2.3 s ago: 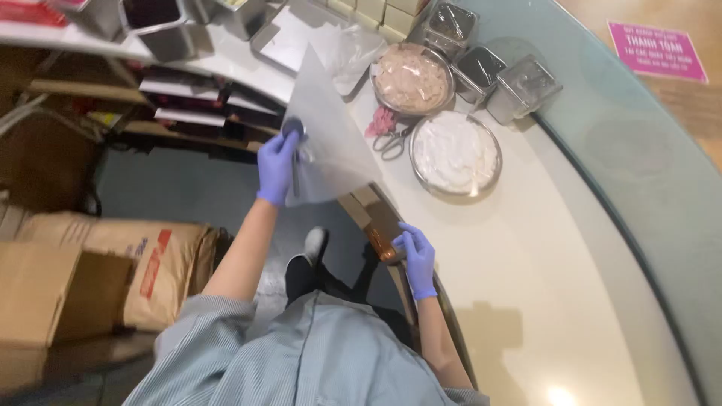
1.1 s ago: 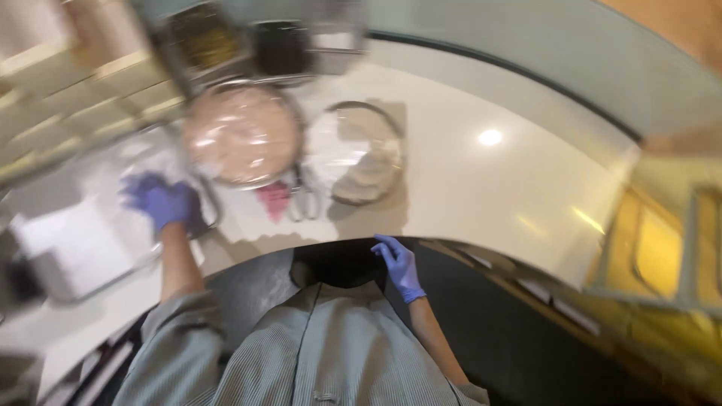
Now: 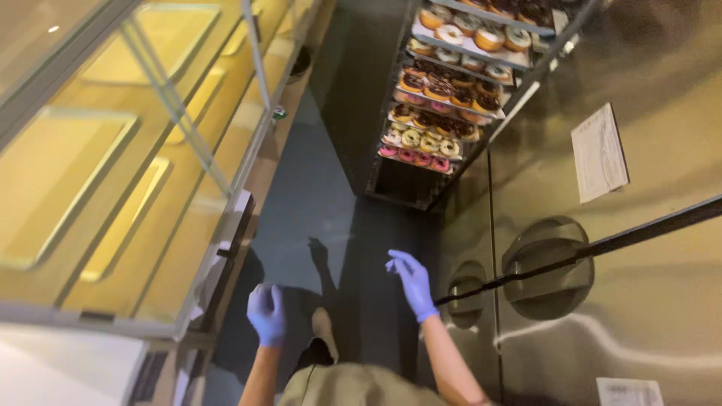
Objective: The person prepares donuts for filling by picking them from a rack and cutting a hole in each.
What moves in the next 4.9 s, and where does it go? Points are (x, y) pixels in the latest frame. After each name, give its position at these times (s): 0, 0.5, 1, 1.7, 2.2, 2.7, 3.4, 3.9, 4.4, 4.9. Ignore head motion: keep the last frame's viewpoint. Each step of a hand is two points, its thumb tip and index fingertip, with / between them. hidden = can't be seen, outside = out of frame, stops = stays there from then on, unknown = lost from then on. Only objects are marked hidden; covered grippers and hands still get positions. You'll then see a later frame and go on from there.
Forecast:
paper-lined tray of plain donuts: hidden hidden outside outside (489, 103) (382, 232) (238, 309) (117, 330) hidden hidden
round golden donut: hidden hidden hidden outside (456, 159) (426, 296) (281, 363) (172, 380) hidden hidden
round golden donut: hidden hidden hidden hidden (434, 112) (383, 286) (239, 364) (128, 385) hidden hidden
round golden donut: hidden hidden hidden hidden (480, 103) (394, 246) (248, 317) (139, 338) hidden hidden
round reddish-brown donut: hidden hidden hidden hidden (522, 104) (412, 221) (262, 283) (158, 305) hidden hidden
round golden donut: hidden hidden hidden hidden (567, 91) (428, 193) (276, 248) (176, 267) hidden hidden
round golden donut: hidden hidden hidden hidden (429, 72) (351, 267) (202, 351) (88, 378) hidden hidden
round golden donut: hidden hidden hidden hidden (465, 69) (364, 238) (214, 317) (102, 341) hidden hidden
left hand: (275, 288)/(275, 289) (306, 169)/(309, 158) (274, 202)/(273, 193) (367, 124)/(370, 117) (373, 71)/(408, 72) (298, 272)/(312, 277) outside/(217, 378) outside (249, 319)/(232, 316) (286, 298)/(278, 293)
right hand: (396, 261)/(389, 253) (482, 72)/(486, 62) outside outside (543, 185)/(547, 164) (78, 346)/(97, 212) (333, 312)/(328, 313) (289, 312)/(275, 304) (436, 167)/(433, 157) outside

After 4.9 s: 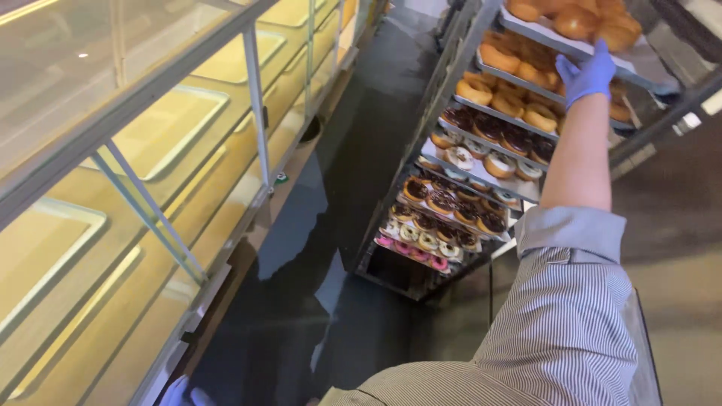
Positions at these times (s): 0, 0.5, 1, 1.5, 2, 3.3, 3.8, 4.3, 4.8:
paper-lined tray of plain donuts: hidden hidden hidden outside outside outside outside (23, 360) (37, 355)
paper-lined tray of plain donuts: (587, 32) (632, 50) (611, 143) (462, 289) (339, 396) outside outside outside outside
round golden donut: hidden hidden hidden hidden (19, 384) (19, 384) (19, 384) outside outside
round golden donut: hidden hidden hidden hidden outside outside outside (51, 393) (59, 390)
round reddish-brown donut: hidden hidden hidden hidden (29, 298) (29, 298) (29, 298) (89, 357) (96, 355)
round golden donut: hidden hidden hidden hidden (52, 283) (52, 283) (52, 283) (117, 324) (125, 322)
round golden donut: hidden hidden hidden hidden outside outside outside outside (6, 404)
round golden donut: hidden hidden hidden hidden outside outside outside (12, 381) (25, 377)
left hand: (218, 358)/(209, 352) (295, 293)/(293, 274) (474, 93)/(505, 102) (334, 209)/(375, 210) (183, 391)/(202, 370) outside outside outside outside
right hand: (603, 38)/(587, 43) (634, 54)/(623, 36) (591, 195)/(600, 182) (529, 405)/(534, 372) outside outside (132, 388)/(134, 404) outside (167, 405)/outside

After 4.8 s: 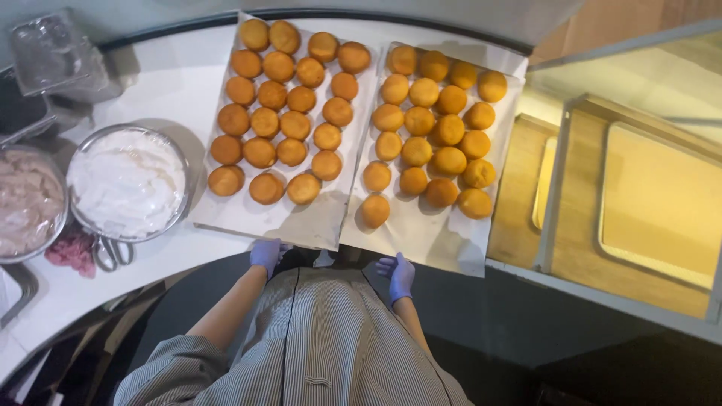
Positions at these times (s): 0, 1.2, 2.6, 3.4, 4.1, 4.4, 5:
paper-lined tray of plain donuts: (288, 130) (257, 139) stops
steel bowl of white cream: (128, 183) (74, 203) (133, 210) stops
metal scissors: (111, 249) (111, 249) (145, 226) (332, 246) (413, 292) (431, 296) (420, 293)
round golden donut: (375, 211) (361, 193) (361, 193) (361, 193) (387, 219) (399, 221) (423, 203)
round reddish-brown donut: (441, 193) (434, 207) stops
left hand: (279, 243)/(283, 252) (86, 266)/(75, 251) (146, 222)/(131, 227) (316, 251)/(316, 240) (377, 224)/(396, 207) (399, 242)/(403, 202) (432, 224)/(424, 171)
right hand: (401, 254)/(387, 259) (199, 211)/(203, 205) (293, 254)/(287, 245) (315, 273)/(323, 248) (417, 307)/(406, 285) (437, 312)/(415, 291) (418, 308)/(400, 290)

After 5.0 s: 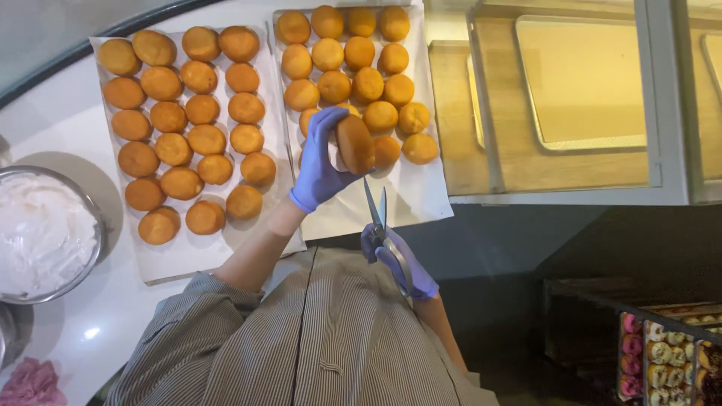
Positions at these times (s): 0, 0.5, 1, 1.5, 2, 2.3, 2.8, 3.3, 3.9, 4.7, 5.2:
metal scissors: (382, 235) (376, 226) (356, 225) (381, 237) (373, 239) (357, 250) (363, 229) (357, 222) (360, 224) (396, 237) (383, 232)
round golden donut: (354, 144) (369, 177) (338, 173) (318, 211) (325, 221) stops
round golden donut: (309, 122) (309, 122) (309, 122) (309, 122) (309, 162) (312, 159) (329, 151) (341, 175) (340, 175) (357, 204) (357, 204)
round golden donut: (341, 136) (341, 136) (341, 136) (341, 136) (341, 136) (341, 136) (341, 136) (341, 136) (341, 136) (355, 152) (362, 148)
left hand: (372, 165)/(344, 111) (377, 198)/(363, 151) (344, 187)/(334, 143) (314, 222)/(321, 197) (303, 170)/(307, 148) (309, 172)/(311, 146) (343, 175)/(321, 124) (349, 199)/(342, 153) (340, 188)/(337, 143) (350, 156)/(359, 141) (367, 172)/(361, 125)
right hand: (381, 247)/(363, 239) (362, 233)/(362, 232) (344, 227)/(344, 230) (370, 245)/(371, 251) (365, 244)/(361, 250) (345, 251)/(350, 258) (353, 244)/(347, 235) (339, 233)/(341, 219) (345, 227)/(348, 232) (383, 238)/(380, 243) (373, 244)/(365, 237)

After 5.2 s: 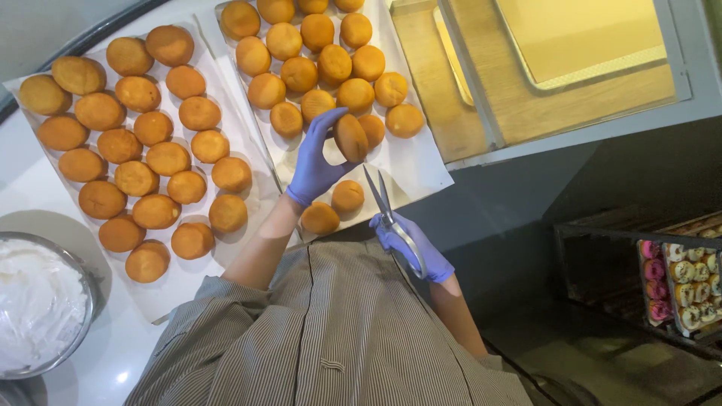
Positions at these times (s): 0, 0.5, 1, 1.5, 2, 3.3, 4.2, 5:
metal scissors: (389, 219) (388, 219) (387, 205) (391, 195) (421, 205) (418, 205) (455, 230) (436, 198)
round golden donut: (351, 138) (352, 137) (368, 159) (350, 141) hidden (333, 168) stops
round reddish-brown donut: (372, 130) (372, 130) (372, 130) (372, 130) (380, 125) (401, 157) (385, 179) (385, 179)
round golden donut: (404, 121) (404, 121) (404, 121) (404, 121) (404, 121) (404, 121) (432, 126) (439, 156)
left hand: (361, 161)/(345, 113) (360, 159)/(347, 111) (373, 179)/(365, 134) (342, 157)/(347, 117) (377, 137)/(393, 113) (403, 173)/(407, 123) (425, 139)/(439, 109) (435, 184)/(439, 126)
right hand: (381, 233)/(371, 228) (379, 232)/(369, 225) (371, 214)/(374, 210) (375, 197)/(378, 205) (413, 211)/(406, 217) (410, 209)/(403, 214) (444, 236)/(436, 233) (420, 207)/(419, 201)

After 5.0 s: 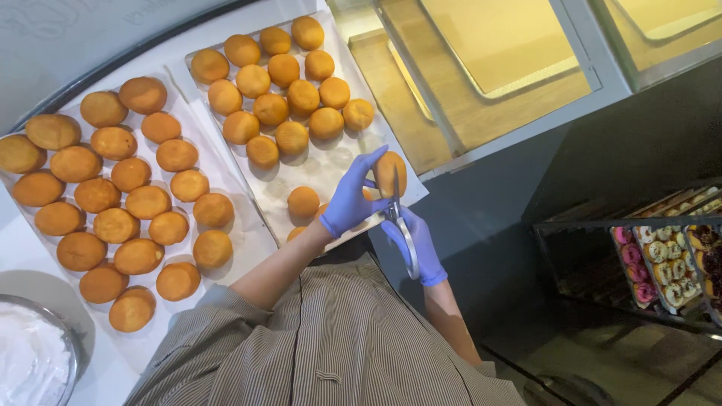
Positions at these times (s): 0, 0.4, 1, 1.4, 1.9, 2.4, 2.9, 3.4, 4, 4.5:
metal scissors: (397, 214) (392, 217) (409, 230) (370, 211) (350, 216) (351, 212) (370, 207) (369, 206) (361, 204) (355, 203)
round golden donut: (390, 175) (375, 170) (381, 190) stops
round golden donut: (263, 152) (263, 152) (263, 149) (271, 154) (315, 146) (332, 172) (273, 178) (269, 177) (263, 175) (263, 175)
round golden donut: (292, 138) (292, 138) (292, 138) (292, 138) (292, 138) (292, 138) (292, 138) (304, 132) (348, 159) (335, 160)
left hand: (392, 201)/(385, 148) (368, 183)/(373, 137) (285, 153)/(278, 129) (279, 164)/(263, 136) (319, 164)/(298, 119) (333, 187)/(317, 139) (282, 172)/(276, 148) (306, 146)/(300, 117) (350, 179)/(340, 137) (333, 174)/(326, 127)
right hand: (383, 225)/(383, 219) (378, 221)/(379, 226) (396, 235)/(394, 236) (359, 221)/(353, 216) (341, 230)/(335, 223) (336, 217)/(338, 216) (357, 214)/(359, 219) (358, 216)/(353, 214) (351, 211)/(343, 206) (344, 206)/(342, 213)

